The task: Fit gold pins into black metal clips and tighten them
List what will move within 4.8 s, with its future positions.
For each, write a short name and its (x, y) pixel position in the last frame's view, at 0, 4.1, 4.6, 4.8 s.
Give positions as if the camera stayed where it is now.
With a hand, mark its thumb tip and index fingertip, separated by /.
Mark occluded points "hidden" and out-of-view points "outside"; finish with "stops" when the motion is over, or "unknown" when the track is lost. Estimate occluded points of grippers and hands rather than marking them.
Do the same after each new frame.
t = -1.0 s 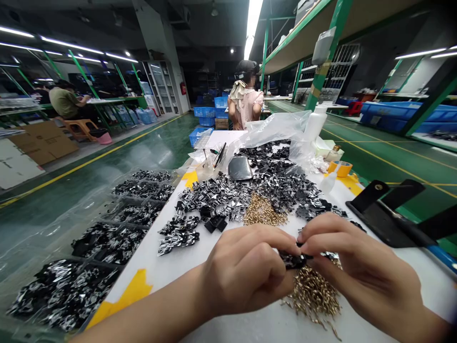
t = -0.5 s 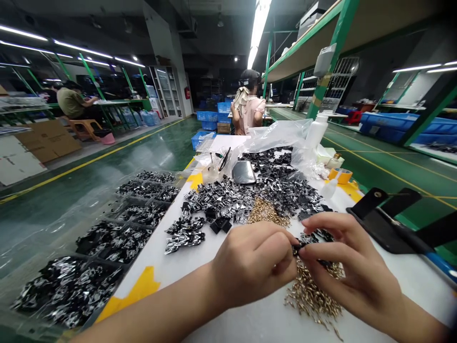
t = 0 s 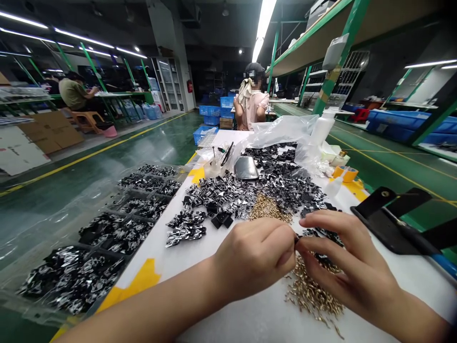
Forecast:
small black metal clip: (296, 242) (281, 234) (296, 236) (302, 242)
left hand: (286, 246)/(280, 268) (280, 242)/(261, 234) (283, 241)/(275, 252) (285, 246)/(279, 263)

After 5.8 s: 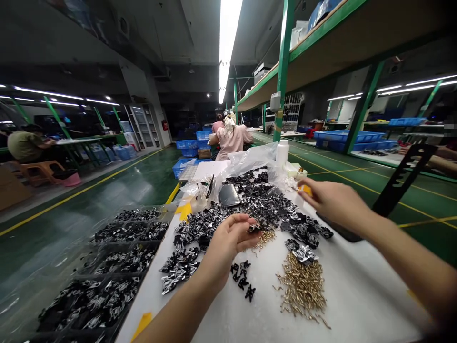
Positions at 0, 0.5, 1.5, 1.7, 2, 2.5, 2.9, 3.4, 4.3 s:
blue-handled tool with metal tip: (375, 239) (355, 229) stops
small black metal clip: (255, 228) (256, 227) (252, 224) (252, 224) (251, 223) (245, 220) (248, 221) (258, 232) (258, 235)
left hand: (251, 222)/(250, 219) (256, 232)/(257, 217) (260, 228)/(256, 219) (259, 228)/(257, 223) (259, 228)/(253, 222) (252, 226)/(249, 218) (256, 226)/(250, 219) (267, 235)/(260, 234) (260, 237)/(262, 232)
right hand: (302, 196)/(300, 191) (272, 229)/(268, 228) (273, 218)/(273, 222) (272, 215)/(273, 219) (273, 221)/(270, 220) (255, 265)/(246, 268) (258, 253)/(254, 257) (264, 230)/(265, 234) (265, 241)/(265, 240)

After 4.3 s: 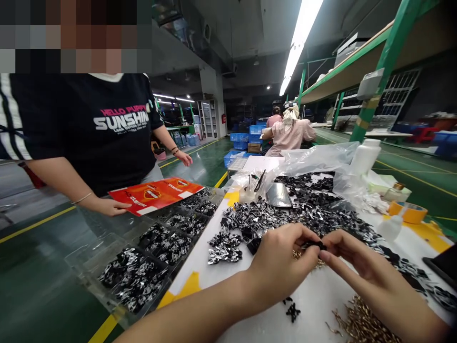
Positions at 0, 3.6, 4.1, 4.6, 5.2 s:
small black metal clip: (316, 246) (324, 246) stops
left hand: (321, 250)/(324, 245) (337, 255)/(324, 240) (332, 259)/(321, 248) (330, 263)/(318, 256) (335, 255)/(308, 244)
right hand: (325, 257)/(324, 255) outside outside outside outside

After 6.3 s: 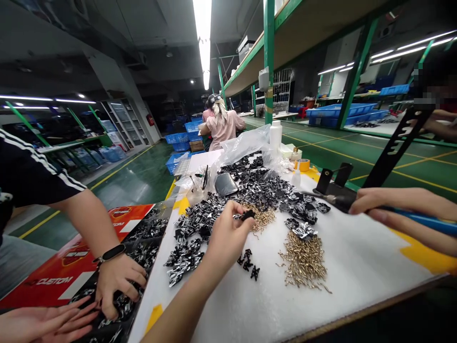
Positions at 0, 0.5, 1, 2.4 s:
small bunch of black and silver clips: (184, 260) (184, 260) (193, 260) (196, 268)
left hand: (254, 217)/(243, 217) (175, 227)/(190, 222) (202, 273)/(201, 249) (211, 277)/(205, 254)

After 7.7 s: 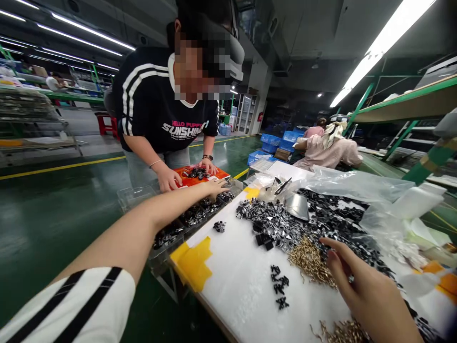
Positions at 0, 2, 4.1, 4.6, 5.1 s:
right hand: (332, 260)/(323, 246) (319, 266)/(305, 250) unknown

